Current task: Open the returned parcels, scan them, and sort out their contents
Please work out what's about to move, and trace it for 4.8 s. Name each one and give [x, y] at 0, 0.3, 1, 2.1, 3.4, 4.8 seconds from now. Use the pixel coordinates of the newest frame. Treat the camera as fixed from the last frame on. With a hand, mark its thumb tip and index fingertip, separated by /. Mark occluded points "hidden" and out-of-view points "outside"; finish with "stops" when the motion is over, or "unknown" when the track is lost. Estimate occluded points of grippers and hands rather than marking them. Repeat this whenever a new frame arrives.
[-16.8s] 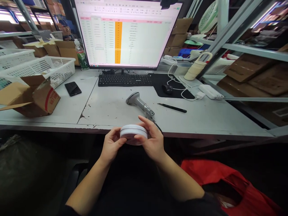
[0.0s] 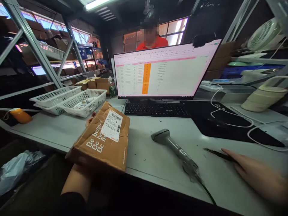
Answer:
taped brown cardboard parcel: hidden hidden [137, 146] [139, 146] [142, 147] [113, 144]
slim black utility knife: hidden [238, 151] [156, 168] [163, 175] [194, 180] [159, 178]

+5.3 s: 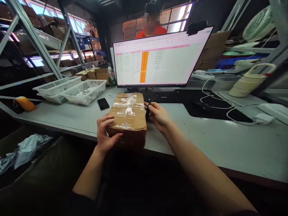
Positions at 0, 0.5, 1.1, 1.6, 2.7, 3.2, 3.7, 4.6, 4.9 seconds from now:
taped brown cardboard parcel: [128, 119] [135, 120] [138, 120] [140, 120] [139, 119] [138, 121] [144, 123] [133, 129] [126, 122]
slim black utility knife: [148, 112] [162, 142] [178, 145] [175, 146] [183, 142] [193, 139] [182, 139] [168, 141] [162, 142]
left hand: [120, 132]/[111, 119] [131, 135]/[132, 127] [134, 132]/[138, 126] [137, 131]/[140, 126] [135, 131]/[139, 129] [132, 131]/[135, 130] [125, 110]/[126, 103] [102, 107]/[104, 102] [98, 91]/[100, 89]
right hand: [146, 104]/[149, 105] [155, 142]/[148, 138] [157, 136]/[150, 133] [153, 138]/[147, 135] [163, 133]/[156, 129] [174, 130]/[168, 127] [178, 125]/[172, 123] unknown

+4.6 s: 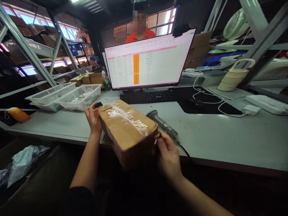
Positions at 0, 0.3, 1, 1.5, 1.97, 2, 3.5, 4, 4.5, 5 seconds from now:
taped brown cardboard parcel: [129, 132] [121, 126] [119, 125] [116, 124] [118, 126] [118, 126] [121, 133] [121, 133] [117, 127] [123, 128]
slim black utility knife: [163, 141] [158, 143] [159, 112] [143, 110] [149, 107] [153, 106] [202, 119] stops
left hand: [96, 113]/[98, 107] [91, 97]/[93, 96] [117, 137]/[117, 127] [116, 139]/[116, 130] [116, 140]/[116, 130] [116, 140]/[116, 131] [117, 116]/[121, 113] [118, 112]/[121, 109] [110, 94]/[114, 91] [112, 98]/[110, 98]

